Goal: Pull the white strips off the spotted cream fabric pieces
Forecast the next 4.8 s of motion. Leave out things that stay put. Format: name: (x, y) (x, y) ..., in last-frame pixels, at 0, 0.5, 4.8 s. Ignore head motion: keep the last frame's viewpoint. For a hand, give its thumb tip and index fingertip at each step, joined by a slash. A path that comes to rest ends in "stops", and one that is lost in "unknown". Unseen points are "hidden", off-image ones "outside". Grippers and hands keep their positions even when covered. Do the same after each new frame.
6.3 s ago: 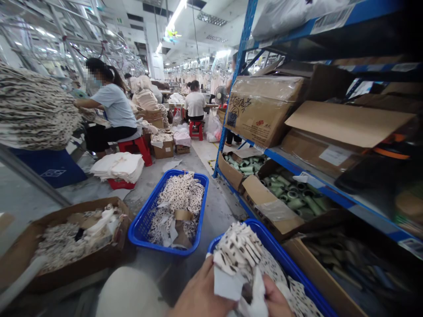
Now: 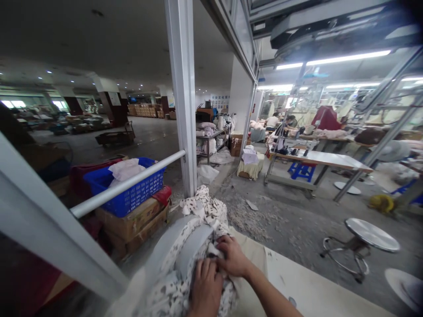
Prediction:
bundle of spotted cream fabric pieces: (211, 264) (212, 265) (203, 220)
white fabric strip: (216, 252) (220, 247) (196, 207)
right hand: (220, 259)/(215, 252) (224, 239)/(226, 245) (194, 213)/(195, 211)

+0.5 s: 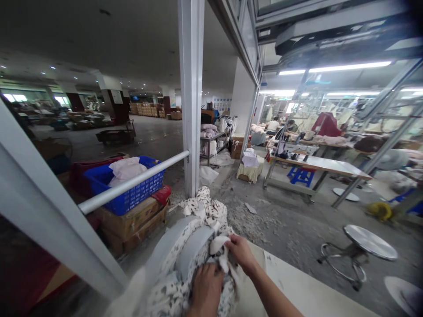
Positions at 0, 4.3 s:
bundle of spotted cream fabric pieces: (213, 267) (204, 221)
white fabric strip: (221, 249) (197, 208)
right hand: (225, 242)/(227, 248) (195, 214)/(196, 212)

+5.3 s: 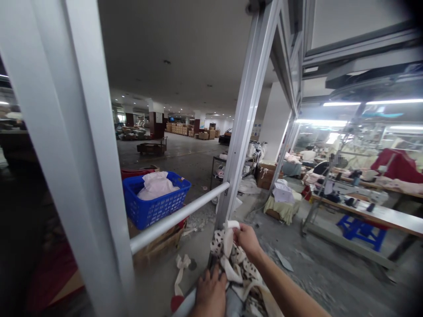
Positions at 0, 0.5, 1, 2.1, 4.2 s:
bundle of spotted cream fabric pieces: (237, 264) (234, 263) (235, 262) (235, 264) (232, 271)
white fabric strip: (229, 238) (232, 231) (226, 255) (226, 240) hidden
right hand: (231, 225)/(234, 234) (237, 213)/(239, 224) (227, 252)/(230, 256) (215, 238)/(217, 240) unknown

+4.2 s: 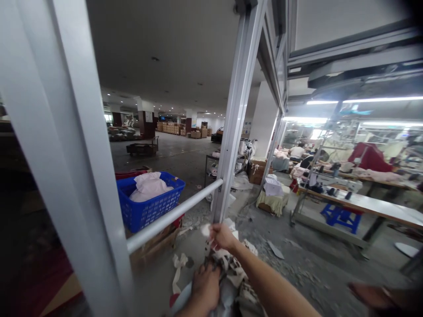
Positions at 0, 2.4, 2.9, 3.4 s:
bundle of spotted cream fabric pieces: (228, 264) (230, 262) (232, 256) (232, 262)
left hand: (213, 282)/(221, 266) (217, 255)/(217, 253) (213, 253)/(217, 254) (215, 256)/(219, 254)

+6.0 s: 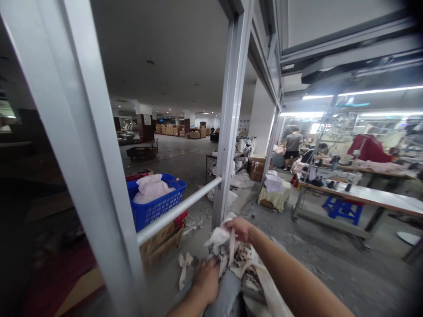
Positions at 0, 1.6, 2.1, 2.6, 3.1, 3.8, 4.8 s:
bundle of spotted cream fabric pieces: (237, 260) (232, 272) (231, 268) (233, 264) (231, 262) (230, 268) (227, 268)
white fabric strip: hidden hidden (244, 235) (244, 237) (245, 235) (241, 238) (237, 245)
left hand: (214, 278)/(222, 263) outside/(248, 298) (247, 273)/(246, 266) (243, 280)/(248, 282) (235, 275)/(239, 274) (237, 279)/(242, 273) (240, 280)/(243, 277)

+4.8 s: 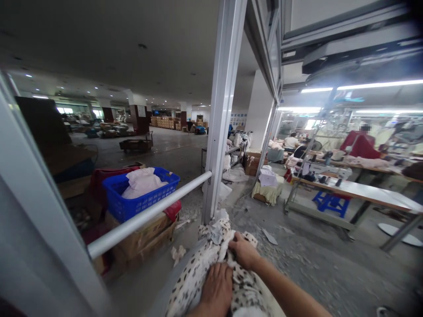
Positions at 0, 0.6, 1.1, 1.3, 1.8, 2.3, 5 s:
white fabric strip: (227, 242) (227, 243) (230, 242) (231, 241) (234, 237) (232, 247) hidden
left hand: (228, 279)/(232, 275) (235, 288)/(235, 286) (237, 289)/(238, 285) (238, 289)/(239, 283) (235, 289)/(236, 287) (235, 288)/(235, 286) (232, 283)/(236, 283)
right hand: (234, 252)/(232, 249) (228, 246)/(232, 247) unknown

